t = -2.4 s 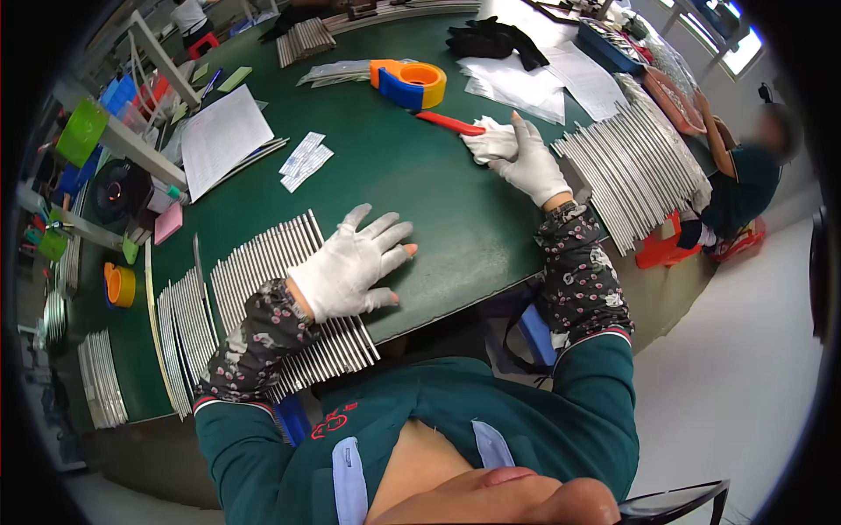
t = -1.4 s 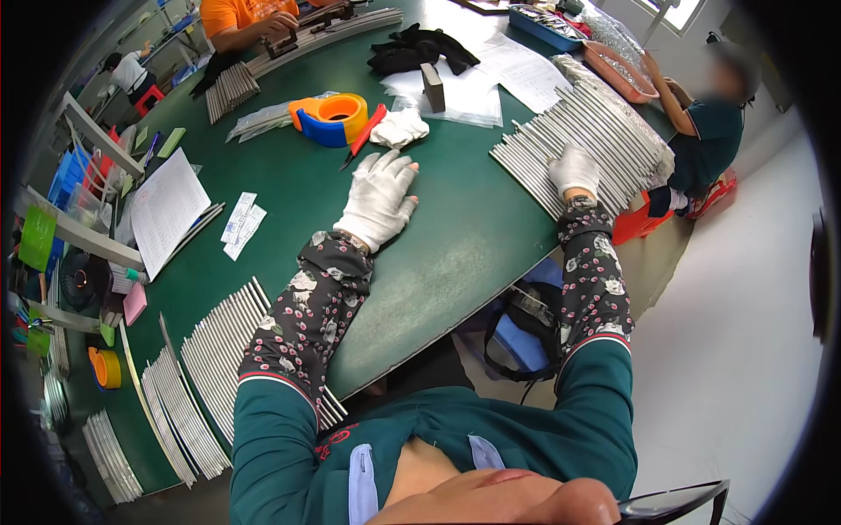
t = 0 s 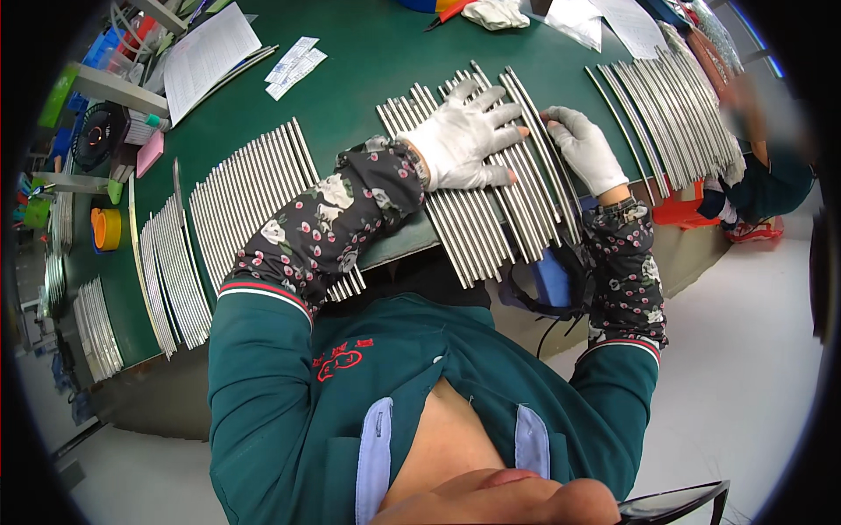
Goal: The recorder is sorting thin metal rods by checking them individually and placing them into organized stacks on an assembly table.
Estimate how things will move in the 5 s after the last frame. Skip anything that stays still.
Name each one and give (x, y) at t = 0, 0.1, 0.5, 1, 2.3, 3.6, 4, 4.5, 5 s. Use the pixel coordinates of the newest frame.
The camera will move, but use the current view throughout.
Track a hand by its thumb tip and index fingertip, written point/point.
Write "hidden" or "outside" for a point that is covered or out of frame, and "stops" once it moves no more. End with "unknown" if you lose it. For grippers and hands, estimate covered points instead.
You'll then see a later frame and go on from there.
bunch of thin metal rods: (480, 177) (480, 176) (482, 173) (491, 175) (529, 184) (520, 186) (511, 184) (521, 182) (521, 182)
thin metal rod: hidden hidden hidden hidden hidden hidden hidden (589, 182) (589, 130)
left hand: (509, 177)/(519, 128) (511, 175)/(526, 127) (510, 172)/(525, 122) (517, 147)/(545, 113) (533, 121)/(551, 89) (541, 168)/(563, 128) (534, 164)/(559, 127) (567, 179)/(582, 173) (594, 117)/(587, 123)
right hand: (550, 122)/(544, 112) (552, 129)/(543, 118) (620, 141)/(639, 141) (579, 147)/(575, 134) (625, 231)/(615, 202) (587, 254)/(585, 251) (574, 243)/(574, 245) (635, 248)/(625, 257) (611, 201)/(608, 175)

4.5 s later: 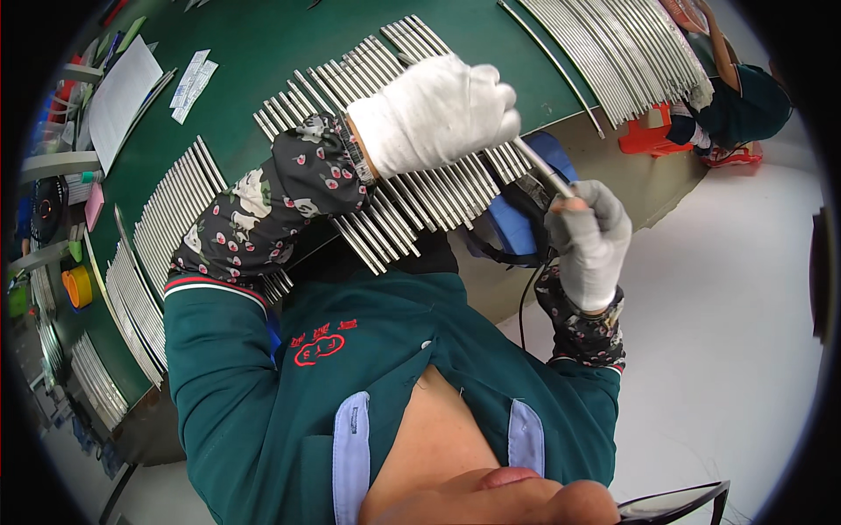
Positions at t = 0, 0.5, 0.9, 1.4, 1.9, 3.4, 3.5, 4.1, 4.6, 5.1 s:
bunch of thin metal rods: (394, 147) (394, 147) (405, 134) (404, 135) (400, 140) (384, 161) (384, 161) (384, 161) (391, 149) (398, 143)
thin metal rod: (493, 121) (503, 58) (492, 89) hidden hidden hidden hidden hidden hidden hidden
pair of thin metal rods: hidden hidden hidden hidden hidden (466, 131) (460, 127) (435, 113) (440, 124) hidden
left hand: (471, 122)/(488, 111) (504, 42)/(500, 50) (472, 114)/(486, 72) (464, 110)/(480, 69) (469, 105)/(484, 65) (471, 142)/(492, 131) (486, 39)/(497, 45) (419, 53)/(419, 51) (435, 143)/(453, 92) unknown
right hand: (565, 194)/(558, 206) (549, 135)/(538, 105) (543, 146)/(537, 132) (534, 160)/(531, 158) (510, 181)/(509, 180) (531, 209)/(520, 218) (567, 189)/(545, 192) (484, 204)/(491, 201) (493, 205)/(501, 198) (511, 196)/(518, 188)

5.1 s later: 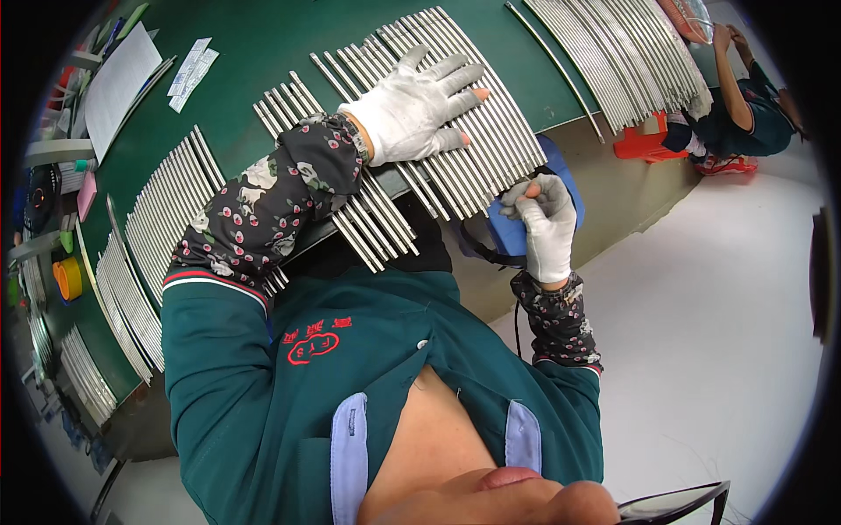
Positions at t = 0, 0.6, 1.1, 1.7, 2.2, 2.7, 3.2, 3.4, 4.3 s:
bunch of thin metal rods: (409, 136) (415, 131) (411, 137) (409, 135) (411, 132) (406, 117) (364, 125) (364, 125) (384, 123)
right hand: (517, 196)/(524, 188) (493, 207)/(532, 131) (471, 217)/(516, 132) (473, 217)/(518, 133) (513, 164)/(527, 128) (489, 25)/outside outside outside (512, 172)/(481, 155)

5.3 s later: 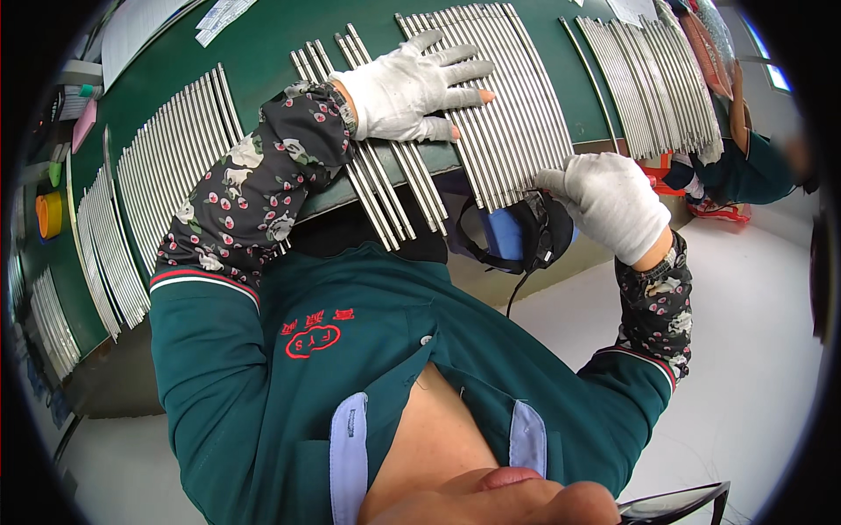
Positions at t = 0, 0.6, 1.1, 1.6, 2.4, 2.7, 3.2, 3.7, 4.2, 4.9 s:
red utility knife: hidden (603, 179) (594, 207) (590, 206) (582, 206) (543, 261) (689, 320) (715, 377) (709, 357) (711, 354)
bunch of thin metal rods: (455, 118) (452, 117) (451, 118) (458, 116) (464, 114) (462, 118) (501, 99) stops
thin metal rod: hidden hidden hidden hidden hidden (497, 119) (607, 146) (687, 215) (676, 224) (680, 252)
right hand: (564, 191)/(537, 177) (563, 193)/(539, 179) (562, 209)/(511, 182) (563, 200)/(533, 178) (546, 203)/(547, 190) (525, 209)/(520, 218) (657, 265)/(642, 262) (722, 297)/(713, 239) (712, 285)/(705, 233) (714, 275)/(718, 236)

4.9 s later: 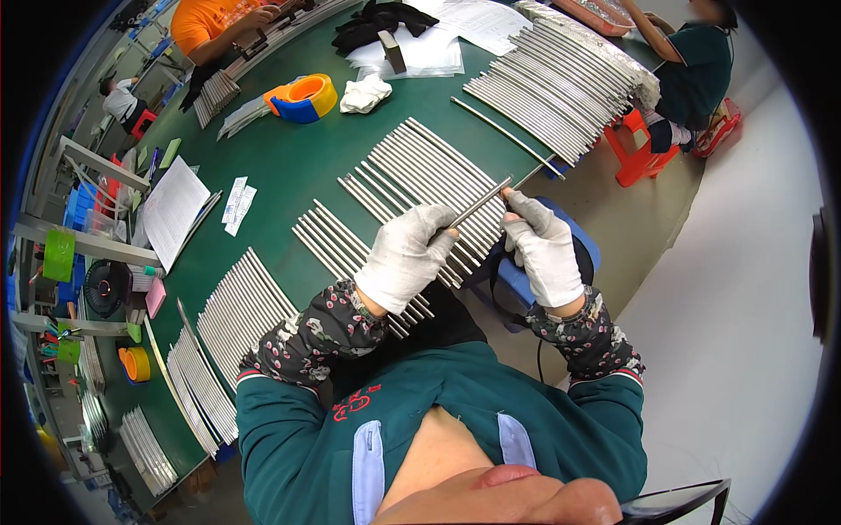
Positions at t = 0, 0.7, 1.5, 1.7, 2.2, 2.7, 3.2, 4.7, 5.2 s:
thin metal rod: (447, 231) (450, 233) (450, 230) (441, 224) (437, 220) (441, 220) (433, 217) (443, 227) (440, 229)
left hand: (453, 235)/(453, 221) (459, 239)/(458, 224) (463, 234)/(461, 228) (450, 232)/(447, 218) (442, 226)/(446, 213) (443, 227)/(448, 216) (429, 228)/(437, 210) (448, 225)/(450, 224) (443, 227)/(450, 228)

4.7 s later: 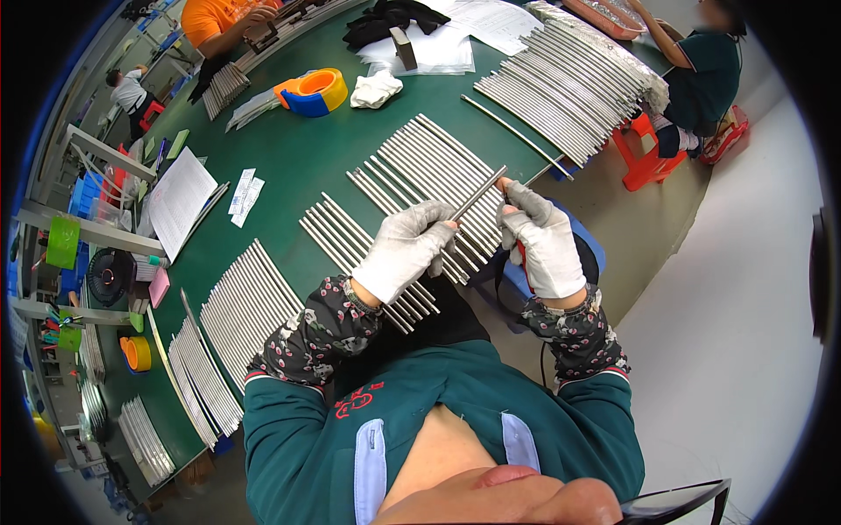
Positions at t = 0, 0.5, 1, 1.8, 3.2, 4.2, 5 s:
red utility knife: (522, 253) (531, 261) (542, 258) (491, 251) (458, 267) (446, 240) (437, 237)
bunch of thin metal rods: (418, 206) (418, 206) (418, 206) (418, 206) (393, 228) (374, 237) (369, 241)
thin metal rod: (448, 223) (445, 226) (438, 240) (400, 221) hidden hidden hidden
left hand: (453, 222)/(455, 221) (448, 223)/(455, 225) (447, 243)/(452, 234) (408, 229)/(416, 226) (383, 265)/(397, 222) (364, 277)/(380, 238) (360, 284)/(375, 243)
right hand: (502, 208)/(497, 183) (510, 218)/(503, 195) (521, 273)/(522, 255) (473, 253)/(478, 261) (434, 268)/(447, 271) (421, 261)/(411, 258) (415, 263)/(406, 262)

